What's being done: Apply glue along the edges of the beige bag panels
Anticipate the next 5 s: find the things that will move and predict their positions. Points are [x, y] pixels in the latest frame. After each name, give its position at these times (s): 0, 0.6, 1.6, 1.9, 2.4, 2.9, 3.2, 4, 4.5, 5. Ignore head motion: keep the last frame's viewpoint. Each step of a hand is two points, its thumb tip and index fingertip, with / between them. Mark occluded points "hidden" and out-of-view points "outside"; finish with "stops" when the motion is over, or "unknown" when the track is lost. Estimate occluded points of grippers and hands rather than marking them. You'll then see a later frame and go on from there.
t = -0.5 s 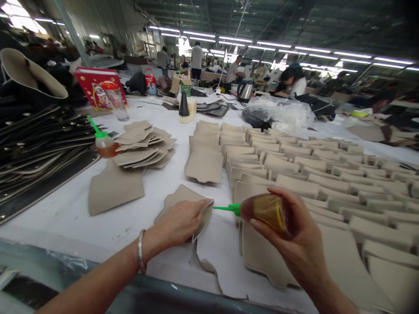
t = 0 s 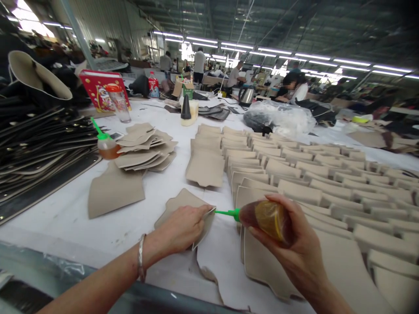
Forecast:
amber glue bottle with green nozzle: [263, 219] [259, 218] [260, 221] [257, 227] [255, 241] [261, 235] [260, 240] [262, 236] stops
left hand: [199, 219]/[215, 209] [202, 221]/[216, 211] [203, 222]/[214, 212] [203, 223]/[215, 211] [204, 221]/[214, 210] [208, 221]/[217, 212] [206, 222]/[216, 212] [207, 222]/[217, 211] stops
right hand: [253, 221]/[266, 198] [250, 221]/[260, 201] [253, 225]/[262, 205] [252, 233]/[259, 209] [252, 244]/[258, 217] [257, 243]/[263, 217] [255, 246]/[261, 219] [256, 243]/[265, 218] [256, 242]/[265, 216] [256, 235]/[264, 212]

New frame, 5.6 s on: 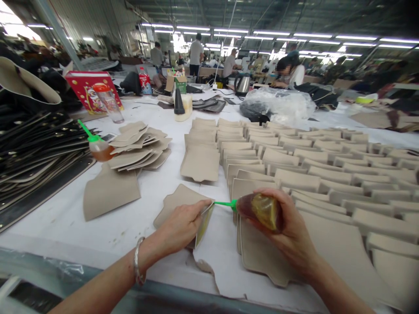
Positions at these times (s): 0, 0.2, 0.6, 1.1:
amber glue bottle with green nozzle: [258, 209] [259, 216] [256, 218] [254, 222]

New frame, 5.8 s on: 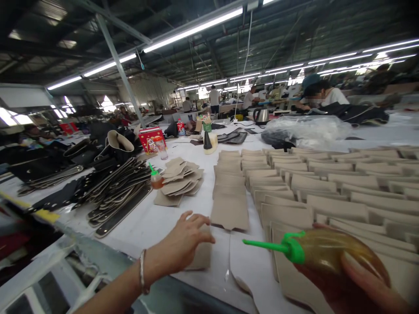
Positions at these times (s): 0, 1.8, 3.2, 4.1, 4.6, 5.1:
amber glue bottle with green nozzle: [331, 258] [274, 230] [231, 231] [230, 246] [228, 251] [225, 258]
beige bag panel: [195, 250] [184, 235] [180, 237] stops
left hand: [194, 242]/[215, 245] [193, 242]/[201, 238] [191, 245]/[205, 233] [192, 242]/[203, 235] stops
right hand: [334, 253]/[321, 230] [266, 235]/[274, 212] [224, 234]/[231, 216] [223, 248]/[230, 225] [221, 257]/[229, 232] [220, 263]/[226, 236]

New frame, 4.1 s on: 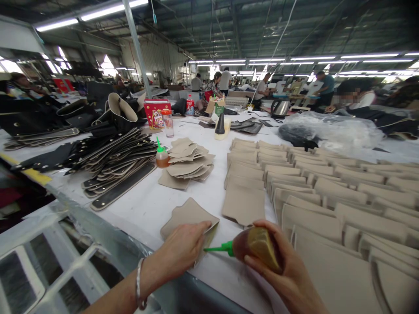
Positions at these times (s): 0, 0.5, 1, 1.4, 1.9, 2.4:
amber glue bottle with green nozzle: [255, 249] [253, 254] [250, 262] [249, 262] [258, 245] [265, 235]
right hand: [248, 251]/[255, 224] [245, 260]/[252, 232] [244, 268]/[250, 236] [245, 267]/[250, 236] [252, 247]/[259, 223] [257, 240]/[268, 220]

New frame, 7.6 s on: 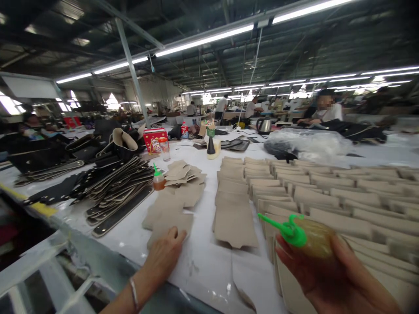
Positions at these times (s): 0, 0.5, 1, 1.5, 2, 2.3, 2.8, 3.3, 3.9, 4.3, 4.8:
amber glue bottle with green nozzle: [313, 244] [288, 252] [311, 260] [287, 252] [255, 245] [236, 245] [229, 243] [232, 238] [233, 244] [231, 247] [228, 261]
beige bag panel: [171, 229] [178, 233] [185, 237] [184, 238] [181, 240] stops
right hand: [330, 237]/[310, 227] [315, 246]/[275, 231] [319, 249]/[303, 238] [287, 244]/[278, 231] [248, 249]/[258, 223] [226, 250]/[235, 224] [222, 246]/[228, 224] [225, 243]/[231, 223] [227, 245]/[234, 225] [225, 249]/[232, 228] [221, 263]/[229, 237]

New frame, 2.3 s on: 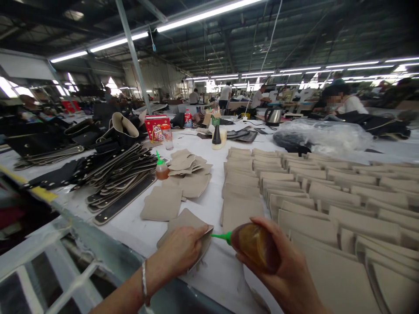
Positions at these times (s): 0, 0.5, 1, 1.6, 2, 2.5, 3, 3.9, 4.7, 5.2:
amber glue bottle with green nozzle: [253, 245] [245, 241] [247, 236] [247, 242] [245, 246] [241, 260] [244, 262] [238, 269] [250, 241] [248, 249]
right hand: [241, 250]/[252, 222] [236, 244]/[243, 221] [239, 241]/[246, 219] [240, 243]/[248, 222] [238, 248]/[246, 224] [234, 262]/[242, 234] [235, 267]/[242, 238] [232, 273]/[240, 241] [243, 245]/[251, 224] [242, 251]/[247, 229]

